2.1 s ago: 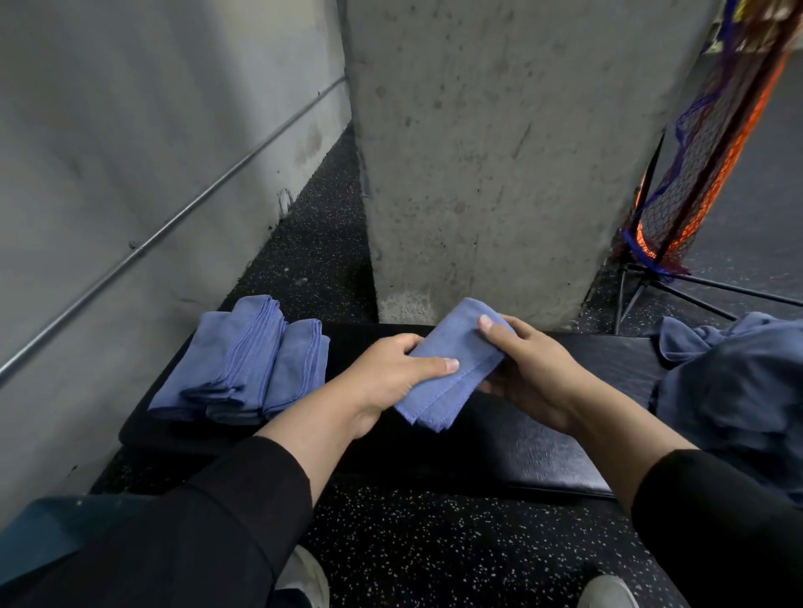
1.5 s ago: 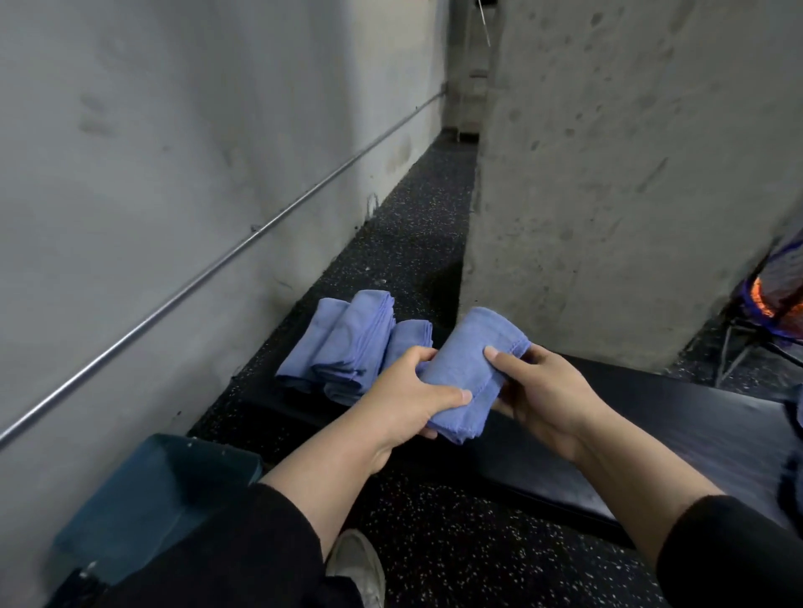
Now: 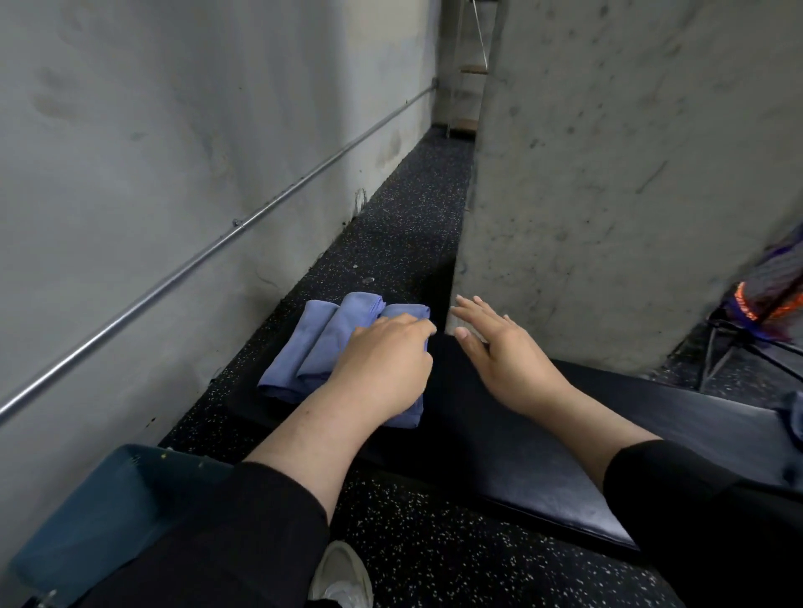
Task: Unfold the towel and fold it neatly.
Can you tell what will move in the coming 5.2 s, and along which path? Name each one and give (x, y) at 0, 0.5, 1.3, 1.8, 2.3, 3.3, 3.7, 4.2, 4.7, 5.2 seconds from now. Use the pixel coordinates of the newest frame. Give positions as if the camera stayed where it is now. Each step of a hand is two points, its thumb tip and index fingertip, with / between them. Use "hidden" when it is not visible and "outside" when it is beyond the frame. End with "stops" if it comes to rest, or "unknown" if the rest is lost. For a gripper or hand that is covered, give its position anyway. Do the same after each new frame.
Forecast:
blue towel: hidden outside outside outside outside (648, 404) (663, 387) (666, 376) (647, 423) (664, 408)
left hand: (416, 347)/(433, 328) (676, 355)/(672, 342) outside outside outside (586, 301)/(600, 312) (605, 291)/(598, 316) (547, 262)/(535, 289) (564, 348)/(570, 357) (574, 321)/(579, 335)
right hand: (461, 329)/(453, 305) (748, 408)/(734, 380) outside outside outside (611, 376)/(617, 377) (650, 377)/(640, 372) (740, 388)/(728, 390) (671, 379)/(694, 401) (710, 350)/(688, 367)

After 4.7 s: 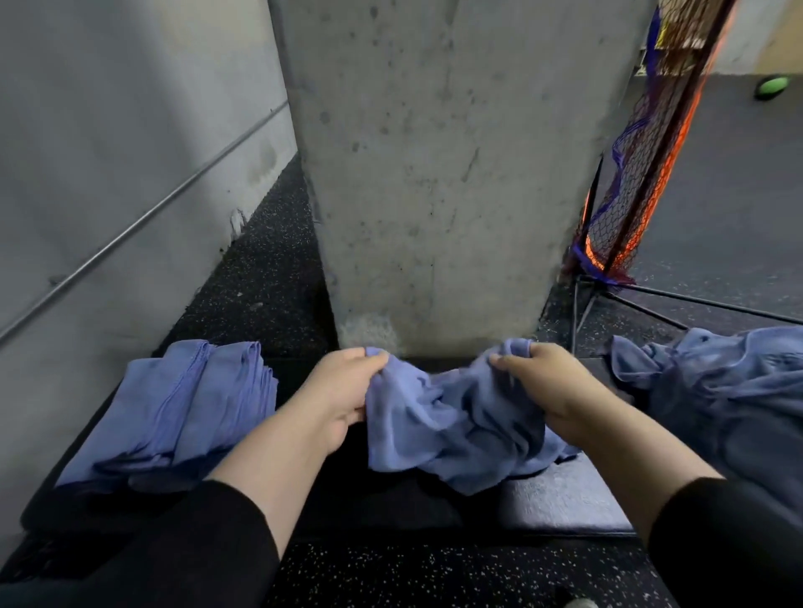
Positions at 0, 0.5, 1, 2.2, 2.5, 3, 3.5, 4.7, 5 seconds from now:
blue towel: (454, 417) (466, 398) (470, 409) (453, 395) (460, 397) (459, 397) (460, 399) (449, 433) (447, 436)
left hand: (385, 356)/(396, 363) (390, 327)/(402, 338) (401, 357)/(413, 361) (386, 354)/(401, 349) (389, 357)/(401, 361) (399, 366)/(408, 372) (366, 355)/(380, 357) (364, 430)/(364, 389) (369, 452)/(363, 420)
right hand: (485, 362)/(503, 379) (511, 326)/(502, 345) (482, 368)/(494, 393) (502, 357)/(487, 351) (509, 358)/(501, 368) (530, 349)/(519, 355) (558, 374)/(538, 365) (536, 429)/(548, 413) (540, 454)/(540, 446)

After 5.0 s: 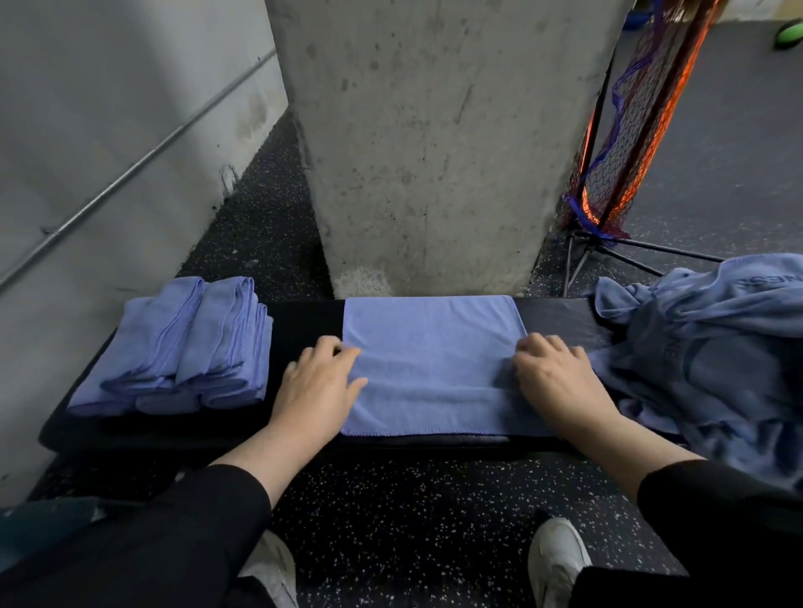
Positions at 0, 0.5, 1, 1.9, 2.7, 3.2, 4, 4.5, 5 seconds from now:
blue towel: (434, 366) (437, 369) (440, 370) (438, 359) (441, 373) (433, 367) (433, 390) (438, 386) (429, 368)
left hand: (361, 379)/(355, 352) (373, 430)/(372, 407) (361, 456)/(366, 423) (353, 398)/(351, 412) (347, 394)/(348, 408) (337, 337)/(345, 348) (346, 366)/(341, 384) (345, 332)/(338, 349) (350, 309)/(351, 323)
right hand: (522, 381)/(521, 374) (530, 430)/(534, 419) (544, 449)/(543, 437) (545, 421)/(553, 413) (552, 398)/(543, 406) (531, 333)/(522, 343) (529, 377)/(524, 392) (520, 336)/(517, 342) (505, 312)/(505, 325)

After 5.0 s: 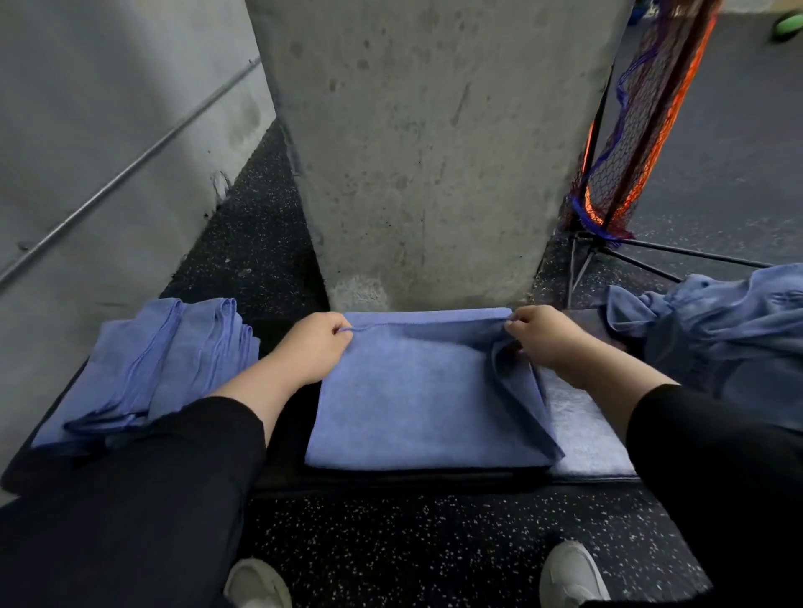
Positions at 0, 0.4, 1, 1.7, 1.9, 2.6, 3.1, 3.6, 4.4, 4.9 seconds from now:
blue towel: (429, 391) (425, 425) (437, 403) (428, 440) (430, 440) (429, 429) (430, 432) (431, 434) (494, 437) (509, 492)
left hand: (342, 328)/(344, 343) (337, 356)/(333, 370) (325, 317)/(322, 327) (336, 366)/(332, 378) (335, 374)/(333, 388) (323, 346)/(328, 358) (349, 355)/(342, 346) (337, 349)/(341, 340) (234, 229)/(239, 240) (243, 220)/(250, 242)
right hand: (510, 328)/(511, 342) (515, 365)/(514, 372) (517, 312)/(505, 323) (505, 363)/(505, 358) (521, 360)/(523, 370) (516, 325)/(511, 335) (501, 350)/(501, 339) (516, 345)/(510, 326) (645, 234)/(703, 239) (684, 203)/(715, 223)

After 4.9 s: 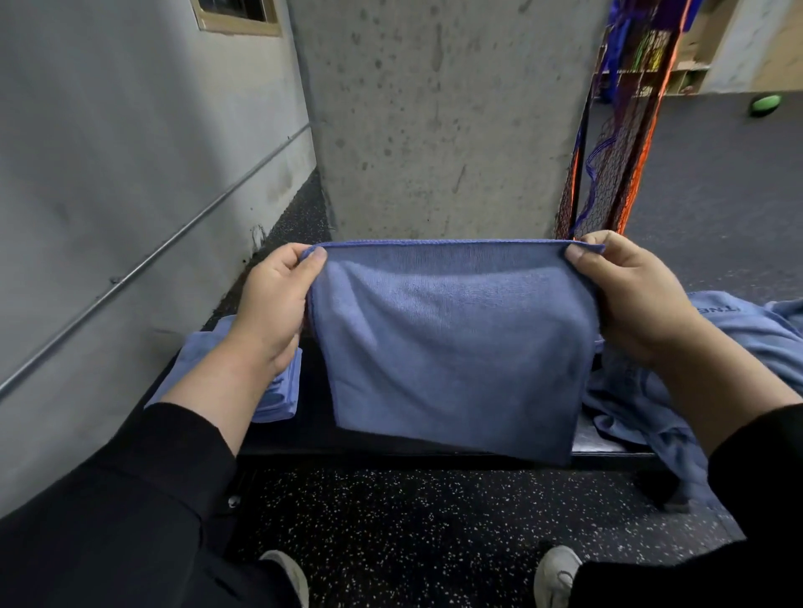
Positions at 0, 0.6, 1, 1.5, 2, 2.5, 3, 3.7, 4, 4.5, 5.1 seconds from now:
blue towel: (452, 343) (437, 384) (434, 382) (438, 377) (438, 377) (436, 378) (435, 367) (437, 375) (440, 404) (437, 392) (435, 392)
left hand: (324, 253)/(329, 264) (356, 310)/(355, 322) (372, 318)/(368, 305) (426, 371)/(424, 347) (422, 374)/(417, 348) (438, 435)/(437, 428) (416, 407)/(419, 405) (366, 389)/(356, 403) (357, 404)/(355, 414) (356, 368)/(359, 376) (431, 393)/(432, 366)
right hand: (567, 246)/(580, 255) (511, 310)/(527, 320) (490, 318)/(506, 306) (443, 374)/(456, 351) (481, 368)/(492, 346) (480, 446)/(476, 426) (476, 398)/(483, 399) (530, 392)/(530, 400) (521, 401)/(521, 406) (515, 351)/(505, 350) (446, 379)/(452, 359)

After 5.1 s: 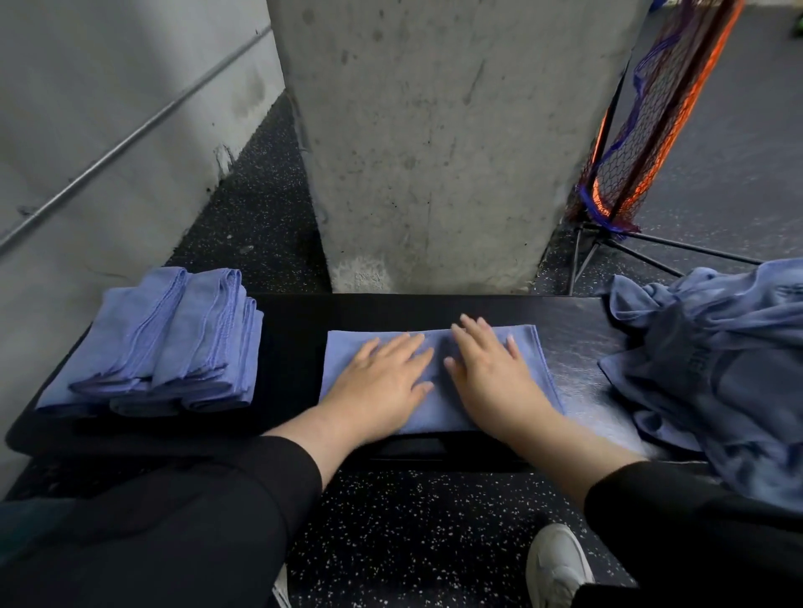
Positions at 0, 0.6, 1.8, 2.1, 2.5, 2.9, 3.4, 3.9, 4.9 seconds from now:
blue towel: (438, 379) (438, 379) (418, 364) (421, 351) (423, 362) (425, 382) (426, 373) (429, 378) (428, 364)
left hand: (428, 376)/(431, 339) (402, 362)/(404, 330) (356, 398)/(367, 386) (385, 456)/(391, 394) (384, 383)/(389, 389) (377, 349)/(377, 360) (388, 323)/(384, 311) (412, 387)/(408, 337) (396, 349)/(387, 346)
right hand: (449, 360)/(456, 330) (453, 387)/(451, 372) (434, 475)/(424, 425) (444, 408)/(443, 411) (462, 404)/(461, 401) (468, 361)/(487, 384) (464, 349)/(487, 346) (461, 380)/(455, 336) (459, 354)/(468, 342)

